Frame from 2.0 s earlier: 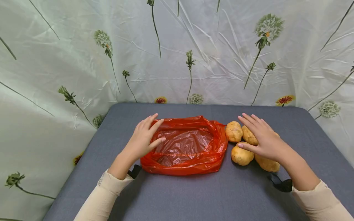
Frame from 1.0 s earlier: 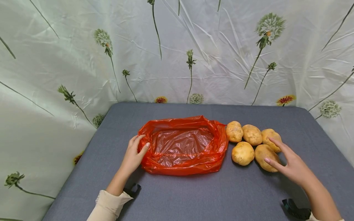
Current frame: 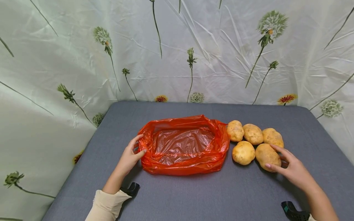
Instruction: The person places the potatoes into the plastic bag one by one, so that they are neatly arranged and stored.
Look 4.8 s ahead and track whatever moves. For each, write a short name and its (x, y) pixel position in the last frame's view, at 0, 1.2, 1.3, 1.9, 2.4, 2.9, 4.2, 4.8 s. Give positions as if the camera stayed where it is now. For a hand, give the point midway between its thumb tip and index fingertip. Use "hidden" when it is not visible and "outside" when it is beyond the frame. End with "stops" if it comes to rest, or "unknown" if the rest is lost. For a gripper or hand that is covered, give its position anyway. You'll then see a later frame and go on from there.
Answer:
yellow potato: (268, 157) (228, 128) (221, 126) (185, 124) (173, 128) (171, 132) stops
right hand: (269, 155) (229, 127) (221, 125) (184, 123) (170, 126) (167, 129) (171, 118) (193, 119)

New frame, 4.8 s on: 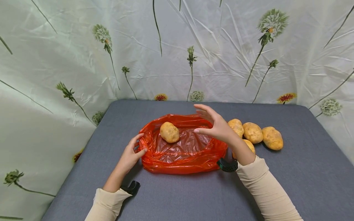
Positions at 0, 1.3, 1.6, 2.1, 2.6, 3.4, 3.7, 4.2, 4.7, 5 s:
yellow potato: (247, 149) (247, 149) (244, 150) (244, 150) (244, 149) (237, 137) (226, 130) (205, 122) (193, 122) (192, 127)
right hand: (194, 118) (248, 146) (247, 149) (243, 151) (245, 149) (238, 137) (227, 131) (206, 122) (193, 122) (191, 126)

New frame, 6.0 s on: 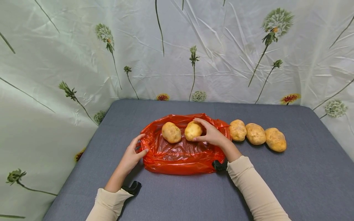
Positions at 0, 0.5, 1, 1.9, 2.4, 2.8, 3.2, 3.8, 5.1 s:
yellow potato: (275, 140) (275, 140) (275, 140) (275, 140) (275, 140) (275, 140) (275, 139) (277, 140) (256, 123)
right hand: (192, 130) (195, 125) (205, 121) (244, 124) (268, 130) (276, 133) (278, 135) (281, 136) (258, 123)

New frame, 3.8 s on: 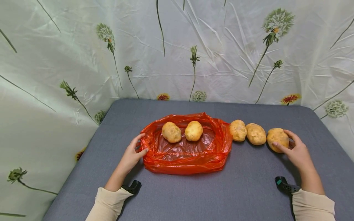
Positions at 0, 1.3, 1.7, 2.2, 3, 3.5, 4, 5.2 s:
yellow potato: (278, 140) (256, 123) (230, 124) (199, 132) (171, 142) (165, 149) (166, 151) (166, 152)
right hand: (281, 136) (258, 123) (233, 125) (199, 132) (169, 141) (162, 147) (162, 149) (201, 128)

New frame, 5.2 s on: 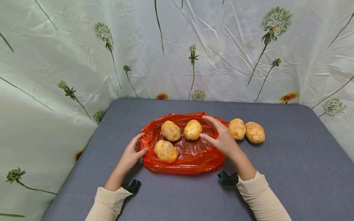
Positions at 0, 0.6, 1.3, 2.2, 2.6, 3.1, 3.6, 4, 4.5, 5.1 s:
yellow potato: (254, 133) (254, 133) (254, 132) (259, 129) (256, 123) (244, 121) (223, 122) (200, 130) (188, 143) (185, 148)
right hand: (200, 127) (234, 124) (256, 127) (262, 126) (260, 122) (247, 121) (226, 122) (201, 129) (187, 142) (183, 147)

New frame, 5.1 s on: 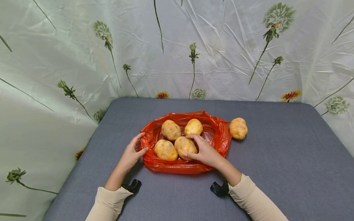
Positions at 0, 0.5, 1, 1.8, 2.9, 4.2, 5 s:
yellow potato: (238, 128) (238, 128) (238, 128) (238, 128) (238, 129) (235, 119) hidden
right hand: (183, 146) (183, 145) (191, 136) (230, 121) (241, 126) (240, 118) unknown

